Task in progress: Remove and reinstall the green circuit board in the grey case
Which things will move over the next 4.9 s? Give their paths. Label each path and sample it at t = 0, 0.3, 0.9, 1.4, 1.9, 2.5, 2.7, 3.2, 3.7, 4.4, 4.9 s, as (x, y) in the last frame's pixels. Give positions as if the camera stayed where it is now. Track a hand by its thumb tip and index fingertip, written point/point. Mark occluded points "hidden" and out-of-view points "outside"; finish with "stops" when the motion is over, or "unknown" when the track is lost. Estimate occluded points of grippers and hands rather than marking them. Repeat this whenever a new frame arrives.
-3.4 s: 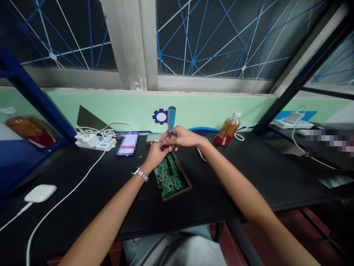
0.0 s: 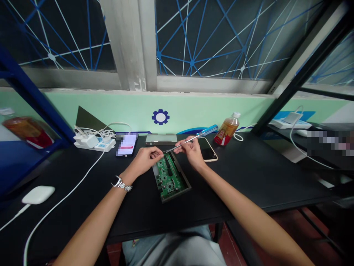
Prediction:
blue-handled screwdriver: (196, 137) (197, 136) (197, 136) (197, 137) (196, 140) (192, 142) (198, 140) (198, 139) (197, 138) (195, 137) (169, 121)
left hand: (164, 156)/(163, 157) (165, 157)/(165, 157) (161, 159)/(162, 160) (162, 157)/(164, 158) (163, 153)/(164, 153) (162, 150)/(164, 151) (153, 147)/(155, 148) (141, 156)/(143, 157) (143, 159)/(145, 156) (153, 155)/(157, 154) (164, 152)/(166, 151)
right hand: (182, 141)/(189, 141) (182, 141)/(189, 140) (180, 143)/(186, 143) (182, 142)/(188, 142) (185, 141)/(192, 141) (182, 142)/(187, 142) (187, 139)/(192, 140) (185, 139)/(191, 140) (183, 141)/(190, 141) (183, 139)/(186, 141) (163, 130)/(165, 135)

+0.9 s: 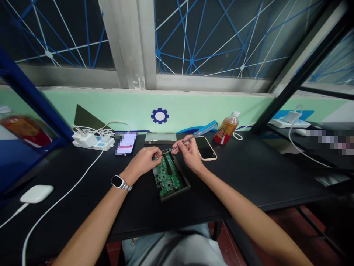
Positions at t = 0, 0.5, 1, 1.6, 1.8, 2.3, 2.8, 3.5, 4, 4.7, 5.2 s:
blue-handled screwdriver: (196, 134) (197, 136) (195, 139) (191, 141) (197, 139) (197, 137) (196, 137) (194, 135) (168, 119) (161, 124) (162, 124)
left hand: (160, 158)/(161, 158) (161, 156)/(163, 156) (162, 152)/(163, 151) (161, 149)/(163, 150) (152, 146)/(154, 146) (140, 155)/(142, 156) (142, 158)/(144, 155) (153, 153)/(156, 152) (163, 151)/(165, 150) (165, 148)/(166, 147) (166, 148)/(165, 147)
right hand: (179, 141)/(185, 141) (181, 140)/(188, 141) (184, 140)/(191, 140) (181, 141)/(186, 141) (186, 138)/(191, 138) (184, 138)/(191, 139) (182, 140)/(189, 140) (182, 138)/(186, 140) (162, 129)/(165, 134) (157, 134)/(161, 140) (157, 129)/(167, 130)

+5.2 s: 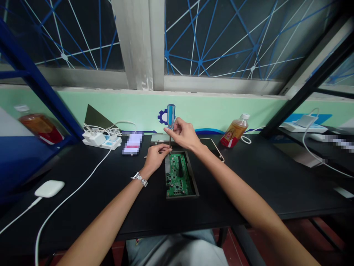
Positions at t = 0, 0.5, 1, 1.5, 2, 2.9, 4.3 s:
right hand: (165, 130)/(174, 131) (164, 128)/(175, 133) (168, 128)/(176, 132) (167, 129)/(169, 133) (167, 136)/(173, 136) (166, 139)/(167, 141) (170, 140)/(168, 139)

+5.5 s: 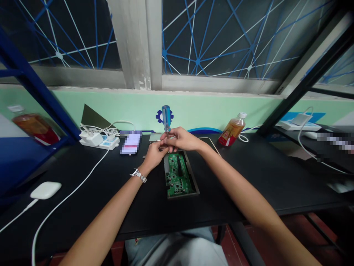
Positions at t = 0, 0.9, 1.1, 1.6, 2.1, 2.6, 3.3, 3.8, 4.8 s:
blue-handled screwdriver: (167, 127) (170, 123) (169, 124) (169, 124) (170, 124) (170, 126) (186, 120) (204, 145) (203, 146)
left hand: (171, 147)/(172, 150) (171, 148)/(172, 144) (170, 148)/(172, 144) (170, 148)/(171, 144) (170, 148)/(171, 145) (172, 149)/(170, 147) (164, 153)/(165, 150) (171, 160)/(171, 159) (170, 156)/(169, 157)
right hand: (164, 143)/(162, 142) (168, 136)/(169, 137) (167, 136)/(168, 138) (167, 137)/(167, 138) (168, 137)/(168, 138) (168, 139)/(168, 138) (178, 127)/(181, 129) (194, 145)/(200, 145) (192, 145)/(197, 147)

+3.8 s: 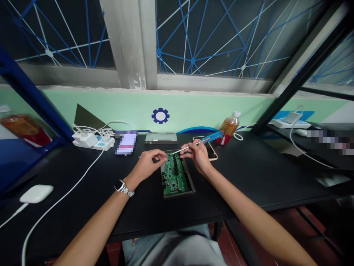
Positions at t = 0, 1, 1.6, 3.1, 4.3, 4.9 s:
blue-handled screwdriver: (199, 143) (200, 145) (201, 144) (210, 141) (201, 148) (191, 154)
left hand: (167, 159)/(167, 158) (165, 156)/(165, 156) (167, 155)/(168, 156) (141, 157)/(144, 155) (156, 150)/(157, 149) (169, 149)/(168, 150)
right hand: (189, 143)/(195, 143) (188, 144)/(193, 146) (187, 142)/(191, 146) (190, 139)/(192, 145) (188, 144)/(194, 155) (186, 155)/(190, 159)

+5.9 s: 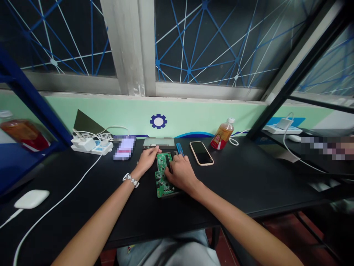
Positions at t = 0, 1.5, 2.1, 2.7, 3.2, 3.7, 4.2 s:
green circuit board: (166, 175) (148, 174) (166, 161) (164, 162) (171, 162) (166, 153) (164, 155)
left hand: (160, 146)/(162, 152) (151, 143)/(157, 146) (159, 152)/(164, 153) (157, 154)/(159, 151) (160, 153)/(157, 140) (158, 162)/(150, 167) (158, 161)/(147, 167)
right hand: (167, 167)/(172, 170) (150, 166)/(158, 175) (167, 157)/(168, 163) (168, 158)/(166, 158) (168, 157)/(167, 151) (179, 147)/(181, 155) (174, 152)/(178, 159)

